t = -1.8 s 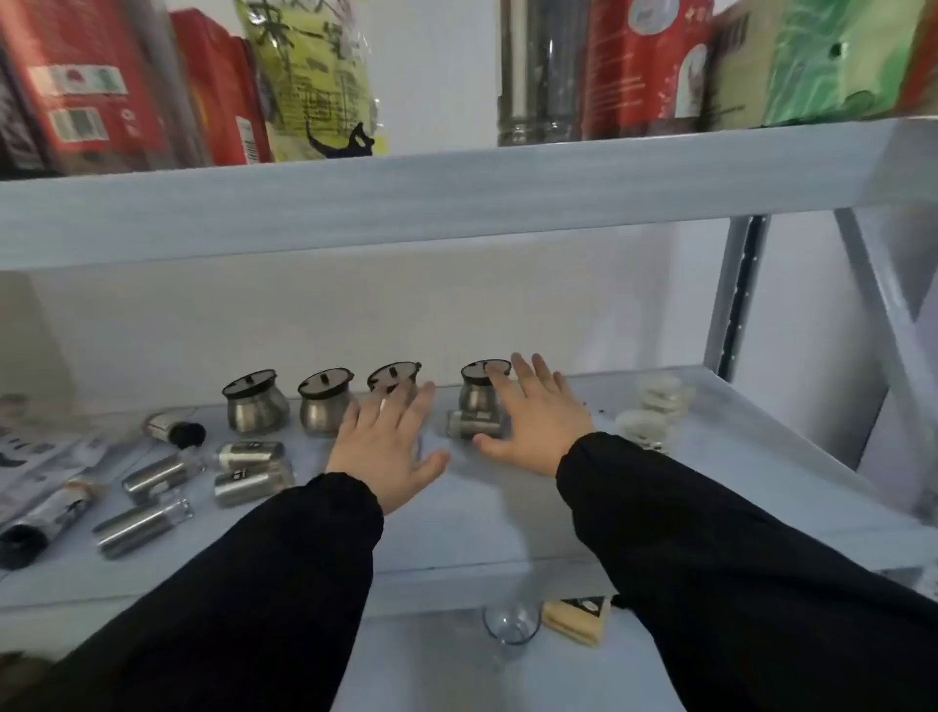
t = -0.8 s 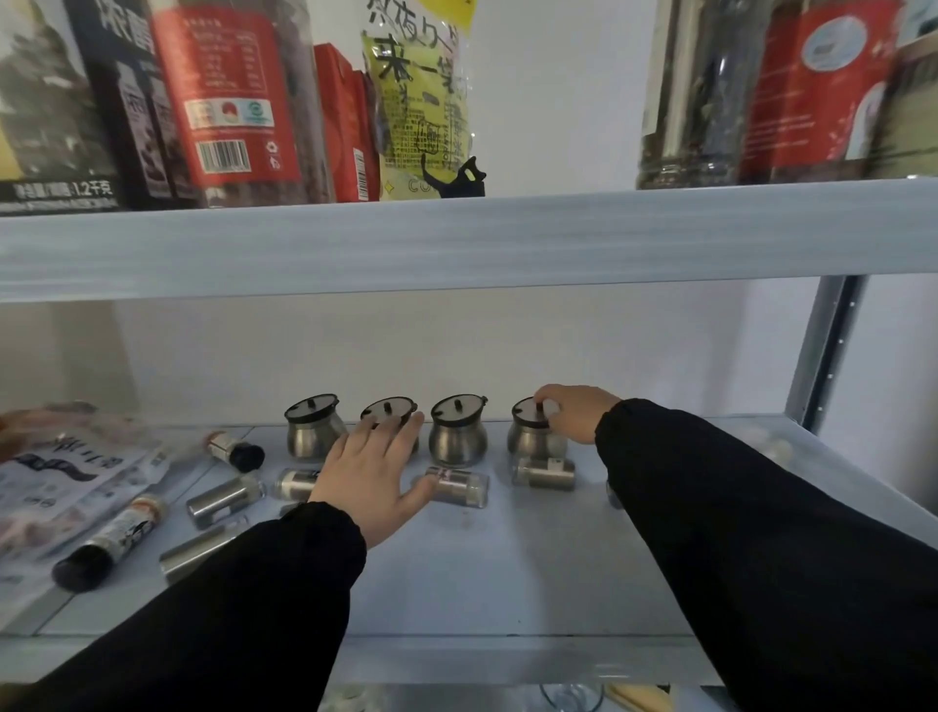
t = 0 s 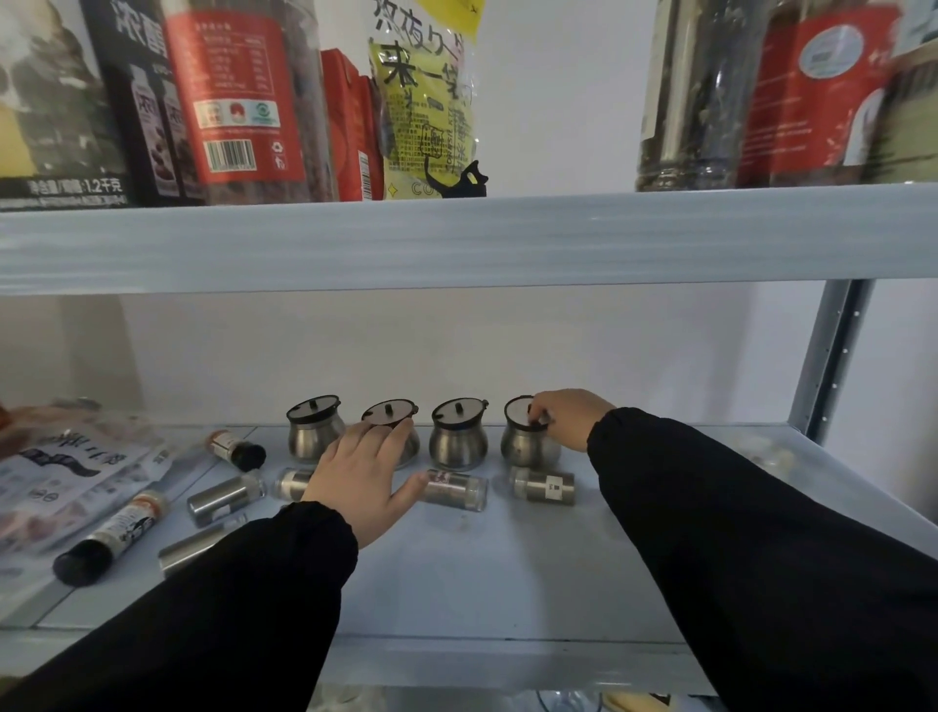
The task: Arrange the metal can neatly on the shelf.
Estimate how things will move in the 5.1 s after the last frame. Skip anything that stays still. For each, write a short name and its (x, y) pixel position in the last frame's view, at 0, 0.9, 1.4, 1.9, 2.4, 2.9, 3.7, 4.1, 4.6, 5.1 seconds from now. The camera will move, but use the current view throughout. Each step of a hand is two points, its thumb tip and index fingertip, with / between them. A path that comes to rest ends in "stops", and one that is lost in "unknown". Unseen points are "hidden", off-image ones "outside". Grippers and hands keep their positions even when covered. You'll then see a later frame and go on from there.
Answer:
round metal can with black-rimmed lid: (529, 435) (521, 432) (522, 432) (529, 412) stops
round metal can with black-rimmed lid: (459, 433) (459, 433) (459, 433) (447, 439) (429, 441) (431, 438) (428, 433) (424, 435) (391, 426) (391, 426)
left hand: (421, 470)/(403, 422) (416, 474)/(397, 429) (404, 472)/(386, 426) (351, 477)/(344, 430) (320, 490)/(325, 445) (332, 480)/(332, 440) (340, 480)/(338, 443) (334, 485)/(332, 445) (305, 484)/(310, 444) (251, 501)/(265, 454)
right hand: (554, 420)/(536, 422) (533, 413)/(518, 413) (534, 413)/(521, 414) (448, 419)/(446, 410) (447, 423)/(448, 427) (432, 424)/(446, 415) (447, 419)/(447, 418) (453, 421)/(450, 419) (402, 402)/(417, 360) (363, 437)/(376, 398)

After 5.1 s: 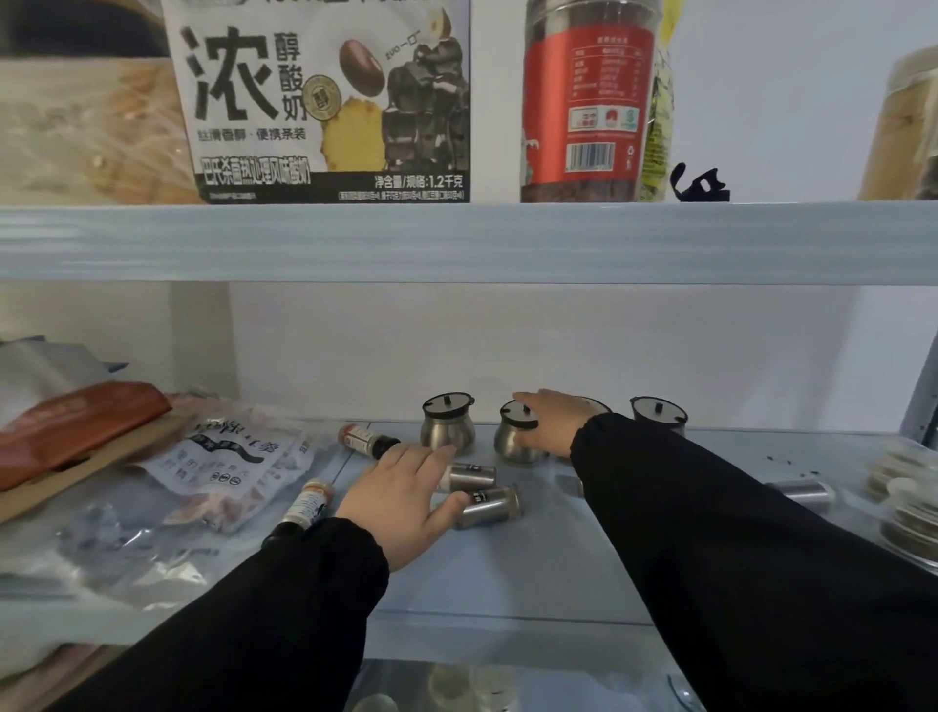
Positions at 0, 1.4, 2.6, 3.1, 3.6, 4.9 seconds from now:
left hand: (461, 488)/(448, 445) (441, 484)/(429, 446) (429, 486)/(420, 446) (358, 488)/(351, 449) (342, 483)/(331, 447) (346, 473)/(334, 443)
right hand: (517, 433)/(516, 396) (502, 412)/(503, 393) (519, 417)/(510, 411) (437, 404)/(439, 389) (435, 410)/(441, 417) (440, 413)/(429, 411)

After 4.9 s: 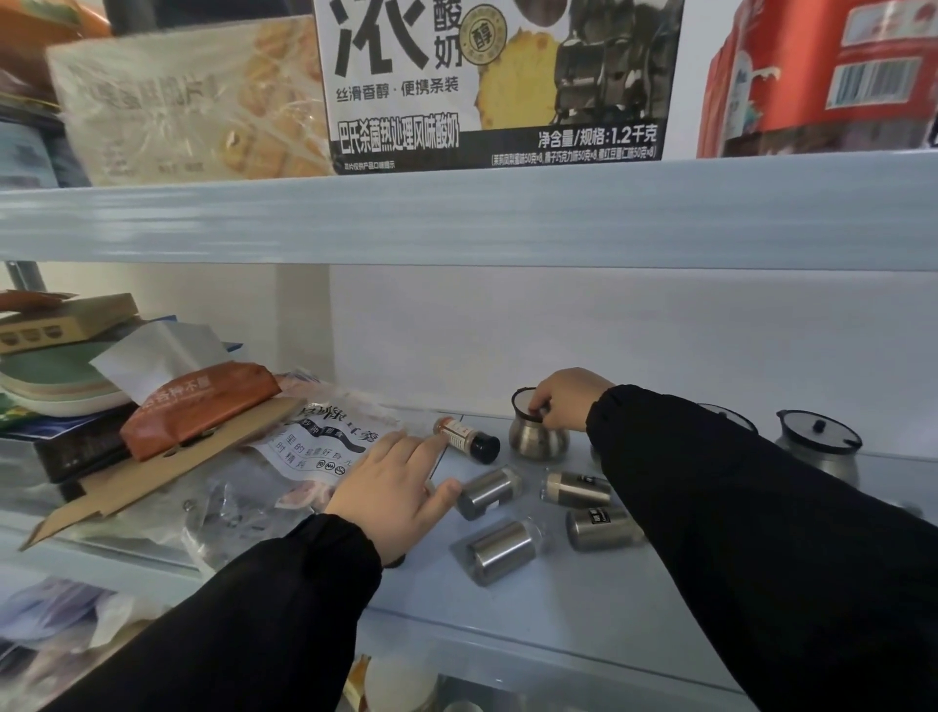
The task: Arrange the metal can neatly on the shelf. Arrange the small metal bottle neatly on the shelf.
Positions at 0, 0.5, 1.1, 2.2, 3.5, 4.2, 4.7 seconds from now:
left hand: (455, 476)/(439, 439) (453, 477)/(439, 437) (483, 439)/(469, 390) outside/(865, 503) (913, 595)/(833, 508) (937, 628)/(838, 530) (929, 605)/(845, 512)
right hand: (547, 413)/(533, 409) (544, 418)/(532, 408) (671, 423)/(665, 360) outside outside outside outside

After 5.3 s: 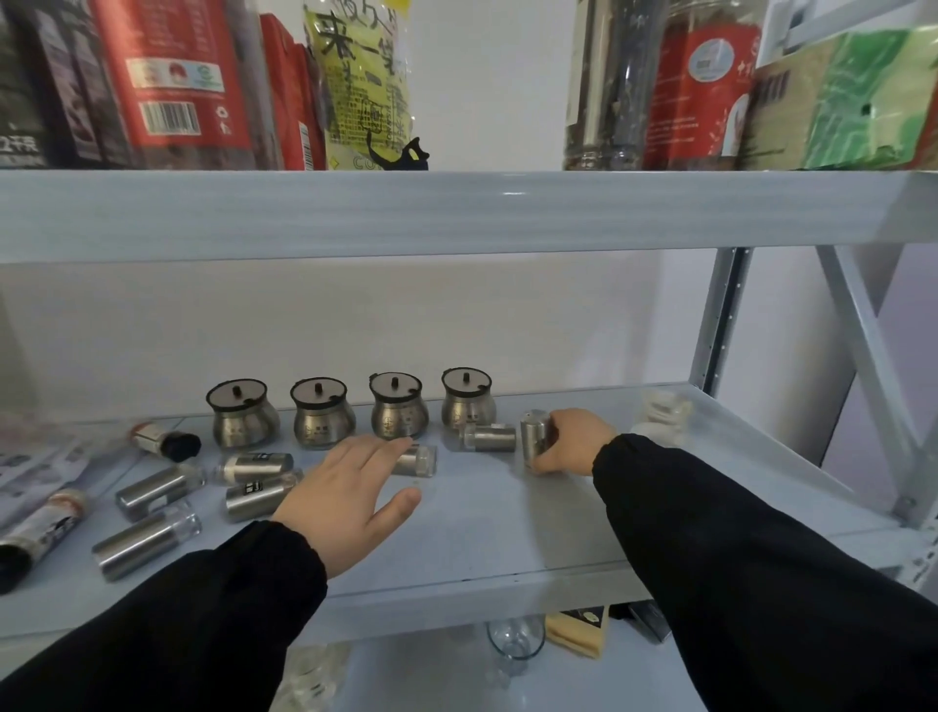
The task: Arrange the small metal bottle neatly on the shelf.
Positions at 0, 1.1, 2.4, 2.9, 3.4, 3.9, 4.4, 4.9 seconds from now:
small steel shaker bottle: (536, 442) (514, 440) (500, 450) stops
small steel shaker bottle with white label: (485, 437) (485, 437) (519, 428) (559, 447) (521, 484) (465, 476) (457, 448) (460, 452)
left hand: (414, 486)/(407, 436) (403, 487)/(396, 439) (404, 486)/(396, 435) (422, 482)/(414, 430) (404, 490)/(399, 437) (367, 504)/(365, 447) (331, 506)/(327, 447) (316, 504)/(313, 443)
right hand: (535, 466)/(545, 449) (503, 415)/(503, 409) (528, 446)/(513, 423) (574, 435)/(553, 421) (541, 463)/(495, 453) (460, 460)/(446, 447) (454, 430)/(441, 420) (426, 413)/(416, 392)

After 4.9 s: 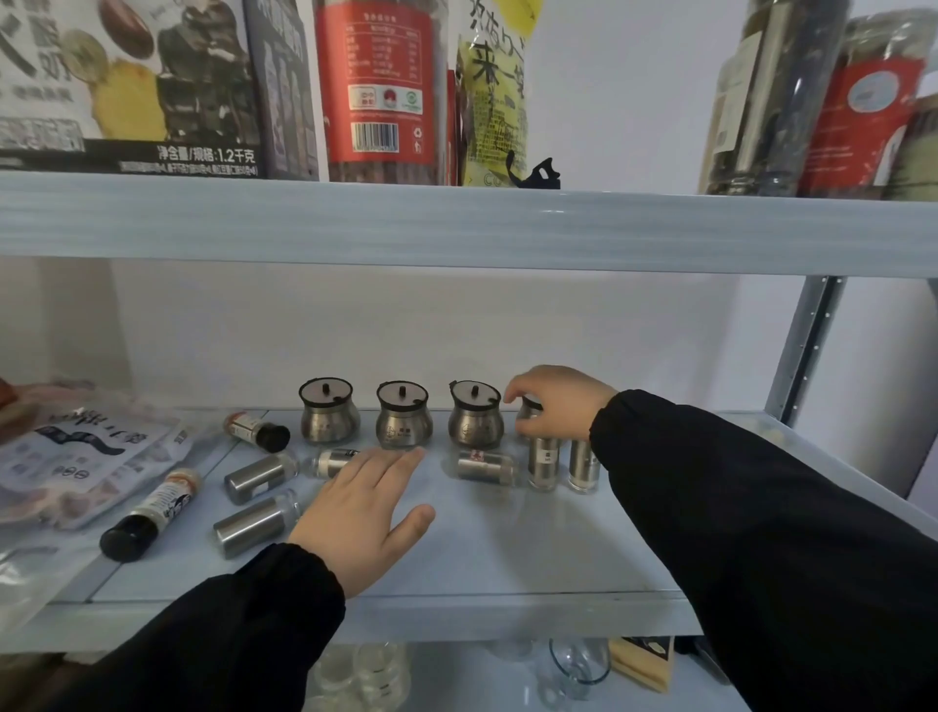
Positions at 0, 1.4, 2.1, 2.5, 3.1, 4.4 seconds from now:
small steel shaker bottle with red-print label: (484, 467) (461, 467) (470, 461) (469, 463) (450, 456) (450, 456)
small steel shaker bottle with black label: (358, 491) (358, 491) (358, 491) (358, 491) (358, 491) (403, 477)
left hand: (428, 502)/(418, 444) (343, 521)/(352, 463) (341, 510)/(348, 457) (344, 515)/(352, 460) (314, 501)/(324, 447) (284, 524)/(300, 463)
right hand: (519, 423)/(507, 401) (461, 427)/(473, 437) (481, 440)/(475, 431) (490, 442)/(482, 433) (455, 423)/(446, 399) (391, 475)/(388, 455)

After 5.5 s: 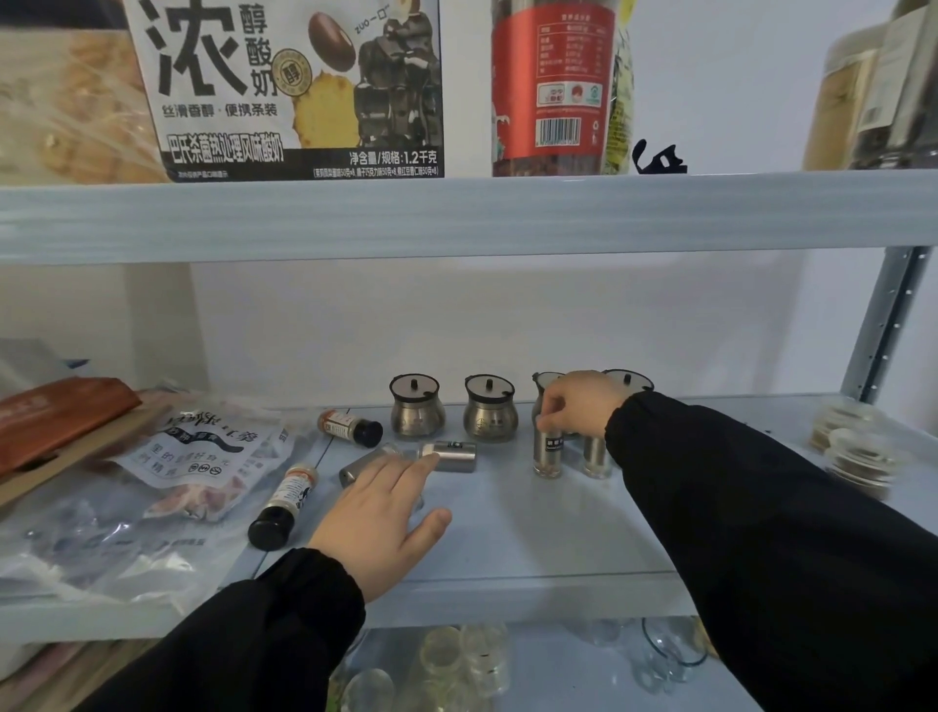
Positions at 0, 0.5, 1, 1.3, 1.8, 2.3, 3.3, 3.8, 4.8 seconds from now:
small steel shaker bottle with black label: (447, 457) (447, 457) (448, 456) (473, 451) (472, 459) (504, 449) (499, 444) stops
small steel shaker bottle with clear cap: (375, 505) (375, 505) (375, 505) (375, 505) (375, 505) (375, 505) (375, 505) (439, 493) (476, 482)
left hand: (444, 506)/(433, 450) (412, 499)/(408, 453) (369, 513)/(366, 461) (373, 511)/(368, 464) (386, 500)/(382, 453) (393, 498)/(388, 451) (377, 491)/(378, 474) (398, 510)/(410, 484) (434, 464)/(449, 446)
right hand: (538, 420)/(548, 420) (470, 432)/(464, 404) (465, 468)/(450, 444) (489, 435)/(457, 439) (480, 436)/(455, 432) (497, 434)/(490, 424) (480, 453)/(478, 376) (585, 488)/(572, 417) (609, 501)/(589, 436)

